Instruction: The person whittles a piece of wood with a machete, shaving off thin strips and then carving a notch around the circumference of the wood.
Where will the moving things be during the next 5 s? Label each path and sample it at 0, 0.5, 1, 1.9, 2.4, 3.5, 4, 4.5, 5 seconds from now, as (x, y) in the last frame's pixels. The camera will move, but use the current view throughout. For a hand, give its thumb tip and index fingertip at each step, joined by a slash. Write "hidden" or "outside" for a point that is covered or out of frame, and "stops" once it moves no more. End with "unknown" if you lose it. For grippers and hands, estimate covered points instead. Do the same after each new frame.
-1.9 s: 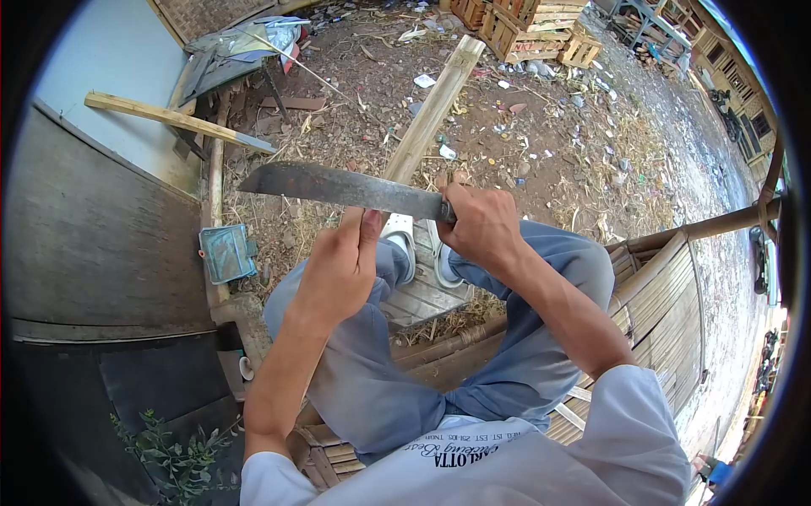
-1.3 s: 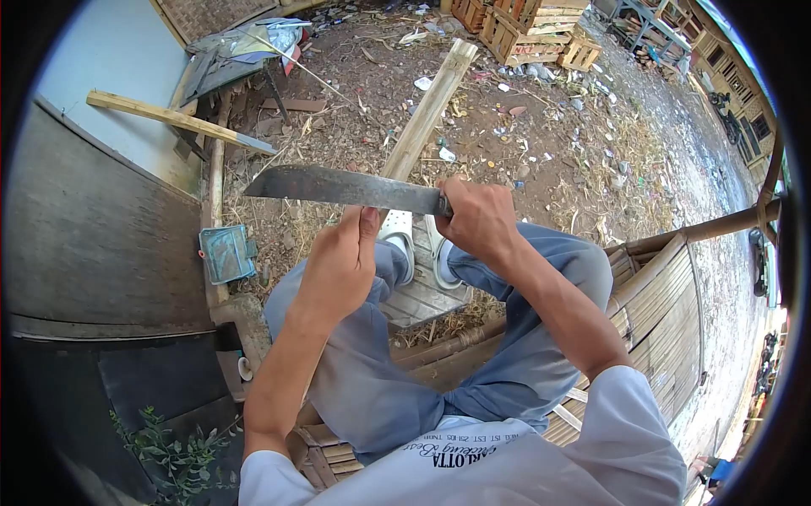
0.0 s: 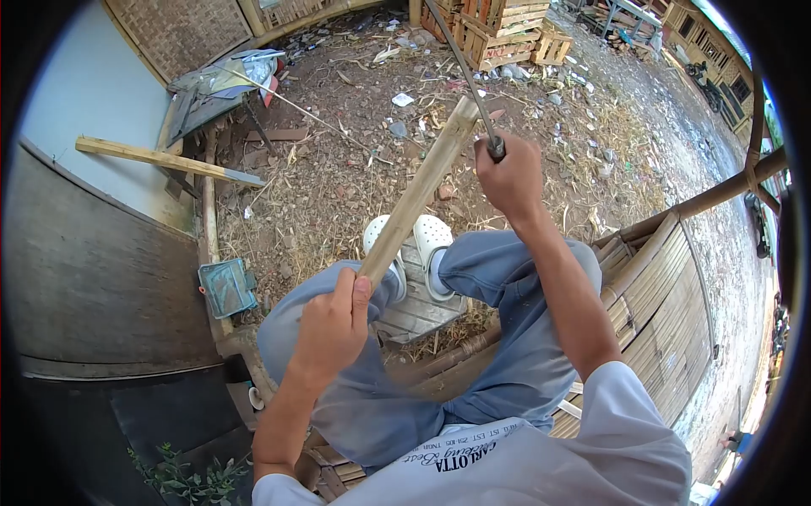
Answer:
machete with black handle: (471, 86) (453, 82) (484, 91) (432, 106) (457, 86) (488, 76) (459, 95) (408, 136) (371, 197)
flat wooden stick: (390, 240) (380, 235) (374, 232) (367, 238) (375, 241) (314, 153) (398, 171) (392, 202) (379, 262)
left hand: (359, 274)/(351, 289) (351, 271)/(358, 291) (349, 267)/(357, 286) (347, 266)/(357, 292) (348, 267)/(355, 302) (325, 170)/(317, 195) (411, 246)/(413, 241) (278, 353)/(263, 333) (270, 347)/(246, 324)
right hand: (477, 140)/(486, 154) (464, 144)/(474, 155) (489, 131)/(490, 152) (456, 155)/(453, 169) (477, 139)/(469, 151) (487, 129)/(480, 146) (451, 148)/(437, 140) (408, 205)/(401, 196) (393, 265)/(384, 255)

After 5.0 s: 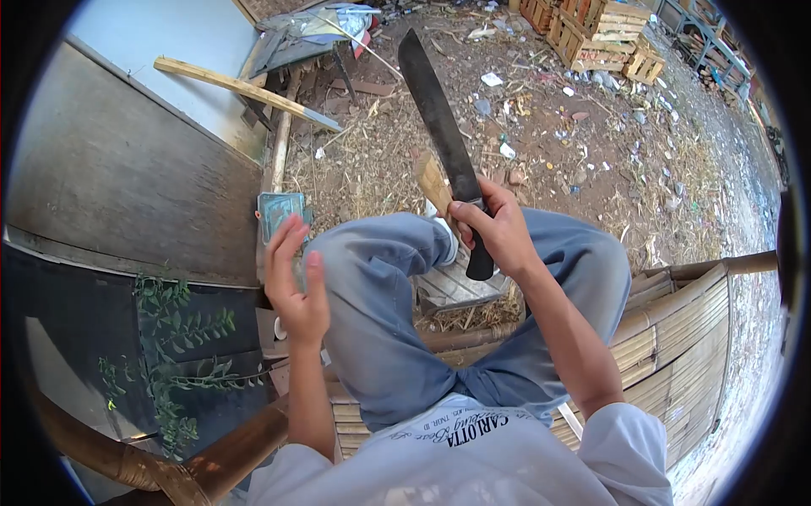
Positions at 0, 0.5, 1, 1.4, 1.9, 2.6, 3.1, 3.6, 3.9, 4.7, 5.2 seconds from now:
machete with black handle: (446, 137) (434, 213) (474, 256) (467, 251) (484, 273) (406, 272) (413, 292) (420, 295) (423, 296) (409, 267) (413, 266)
flat wooden stick: (440, 196) (420, 252) (421, 267) (438, 277) (429, 280) (417, 279) (422, 286) (416, 286) (424, 282) (430, 283) (424, 291)
left hand: (318, 247)/(302, 222) (412, 243)/(410, 220) (376, 245)/(377, 233) (392, 238)/(402, 252) (378, 244)/(391, 272) (353, 260)/(375, 286) (356, 282)/(377, 306) (342, 283)/(370, 298) (358, 278)/(379, 290) (369, 277)/(389, 297) (358, 288)/(377, 306)
right hand: (452, 201)/(446, 193) (436, 262)/(436, 251) (455, 285)/(457, 272) (459, 290)/(470, 259) (464, 298)/(460, 304) (420, 317)/(425, 321) (421, 312)/(425, 320) (426, 315)/(430, 322) (428, 317)/(430, 324) (421, 312)/(423, 316) (423, 308)/(426, 315)

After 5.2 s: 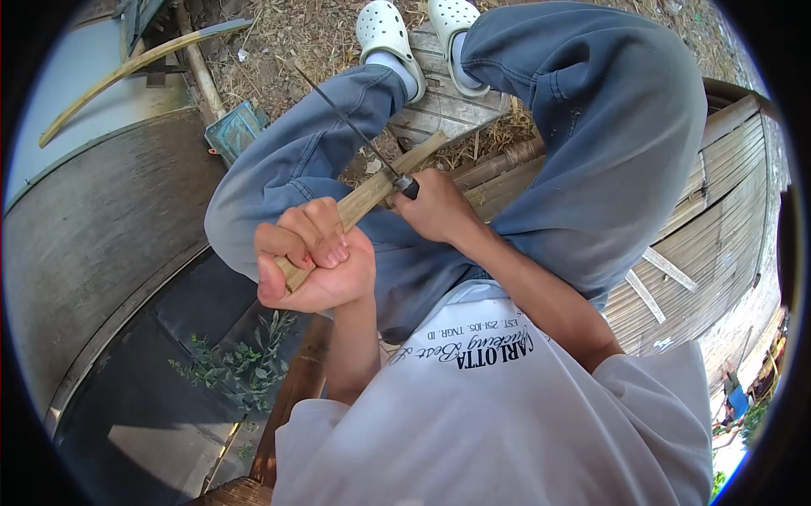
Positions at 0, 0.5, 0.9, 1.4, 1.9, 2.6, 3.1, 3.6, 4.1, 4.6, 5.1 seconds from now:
machete with black handle: (361, 137) (344, 150) (370, 139) (358, 144) (379, 135) (379, 137) (385, 140) (372, 144) (399, 132) (364, 146) (346, 159)
flat wooden stick: (364, 199) (367, 197) (365, 197) (354, 207) (365, 198) (368, 202) (381, 201) (371, 197) (377, 197) (367, 199) (357, 195)
left hand: (251, 263)/(301, 261) (259, 261)/(311, 259) (258, 272)/(310, 260) (250, 272)/(298, 265) (261, 268)/(310, 263) (269, 276)/(317, 270) (281, 287)/(331, 270) (256, 264)/(310, 252) (277, 276)/(324, 267) (267, 272)/(317, 269) (249, 244)/(302, 250)
right hand: (398, 187)/(407, 193) (387, 214)/(389, 204) (398, 193)/(412, 201) (387, 202)/(403, 210) (398, 192)/(409, 199) (401, 193)/(414, 202) (410, 194)/(417, 195) (398, 193)/(410, 198) (408, 191)/(423, 201) (400, 206)/(411, 211) (396, 223)/(410, 225)

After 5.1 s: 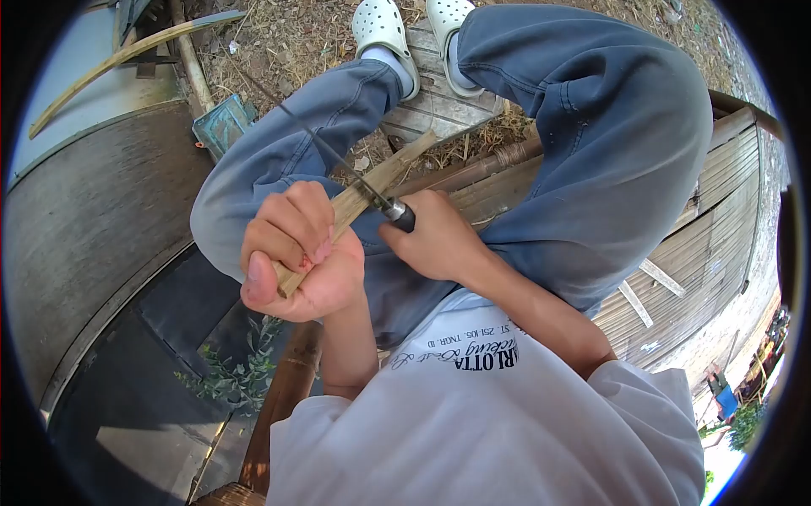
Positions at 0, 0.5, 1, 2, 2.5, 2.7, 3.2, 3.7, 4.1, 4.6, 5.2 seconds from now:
machete with black handle: (338, 158) (387, 173) (388, 170) (380, 119) (368, 127) (378, 136) (349, 140) (443, 110) (445, 45) hidden outside
flat wooden stick: (352, 200) (370, 198) (385, 183) (348, 177) (336, 199) (357, 206) (311, 198) (302, 210) (280, 257) (375, 27) outside
left hand: (236, 252)/(292, 257) (279, 277)/(318, 270) (281, 238)/(324, 248) (211, 229)/(268, 231) (213, 255)/(261, 253) (242, 273)/(292, 267) (204, 232)/(246, 213) (165, 363)/(188, 352) (187, 440)/(199, 437) (169, 357)/(163, 339) (415, 120)/(399, 81)
right hand: (388, 226)/(403, 229) (404, 200)/(414, 202) (406, 203)/(415, 207) (394, 169)/(404, 182) (388, 175)/(395, 183) (399, 182)/(408, 189) (383, 203)/(396, 208) (424, 147)/(428, 167) (392, 94)/(404, 101) outside outside/(492, 9)

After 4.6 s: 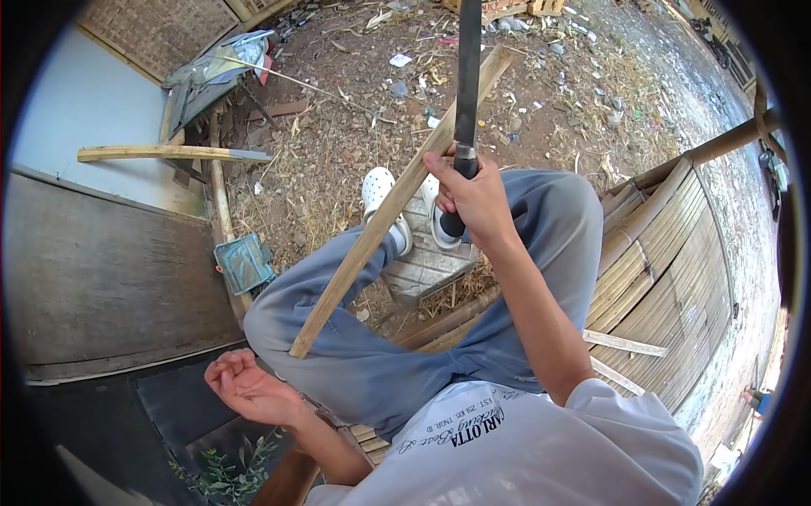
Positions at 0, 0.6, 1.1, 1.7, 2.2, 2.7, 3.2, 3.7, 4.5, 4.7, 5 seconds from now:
machete with black handle: (466, 95) (442, 113) (376, 215) (455, 177) (396, 198) (372, 221) (422, 251) (370, 282) (368, 270) stops
flat wooden stick: (395, 202) (439, 167) (388, 209) (394, 243) (395, 264) (379, 289) (373, 275) (382, 276) stops
left hand: (219, 379)/(222, 362) (411, 253)/(403, 231) (400, 234)/(394, 210) (404, 247)/(396, 237) (368, 273)/(354, 248) (351, 267)/(380, 278) (309, 272)/(331, 291) (305, 290)/(333, 308) (308, 272)/(330, 303) (296, 275)/(330, 301) (297, 282)/(335, 300)
right hand: (427, 155)/(440, 156) (440, 182)/(444, 189) (415, 242)/(407, 221) (420, 250)/(415, 232) (397, 261)/(390, 257) (390, 287)/(382, 278) (421, 294)/(426, 298) (385, 321)/(393, 324) (394, 314)/(396, 315) (396, 314)/(404, 321) (397, 312)/(406, 319)

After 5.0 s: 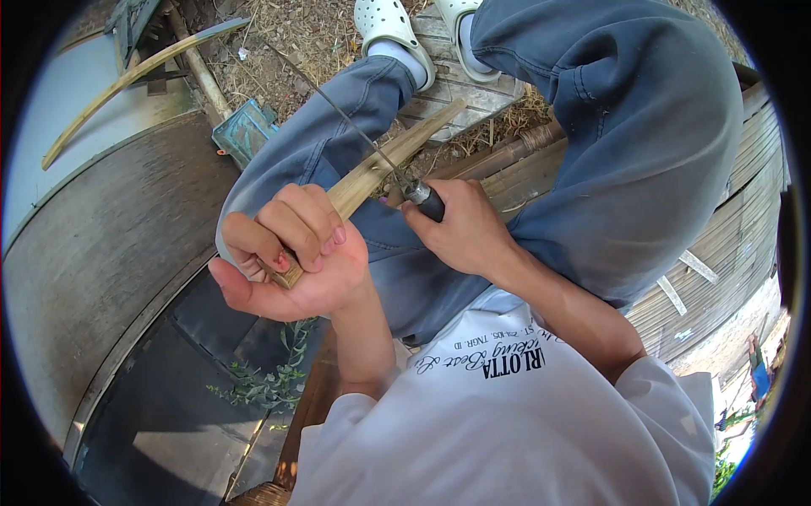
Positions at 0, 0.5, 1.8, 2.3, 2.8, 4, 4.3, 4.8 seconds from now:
machete with black handle: (365, 137) (337, 137) (348, 160) (367, 143) (333, 169) (334, 168) (338, 163) (368, 154)
flat wooden stick: (362, 181) (373, 178) (362, 201) (371, 196) (356, 203) (344, 209) (351, 213) (358, 197)
left hand: (202, 265)/(279, 264) (222, 253)/(299, 269) (246, 282)/(313, 291) (246, 289)/(311, 295) (239, 284)/(296, 291) (225, 277)/(280, 283) (233, 273)/(291, 280) (220, 240)/(288, 248)
right hand: (412, 207)/(427, 212) (395, 215)/(410, 219) (395, 204)/(401, 196) (398, 200)/(403, 189) (381, 216)/(396, 219) (388, 219)/(402, 220) (399, 215)/(411, 218) (412, 215)/(421, 217)

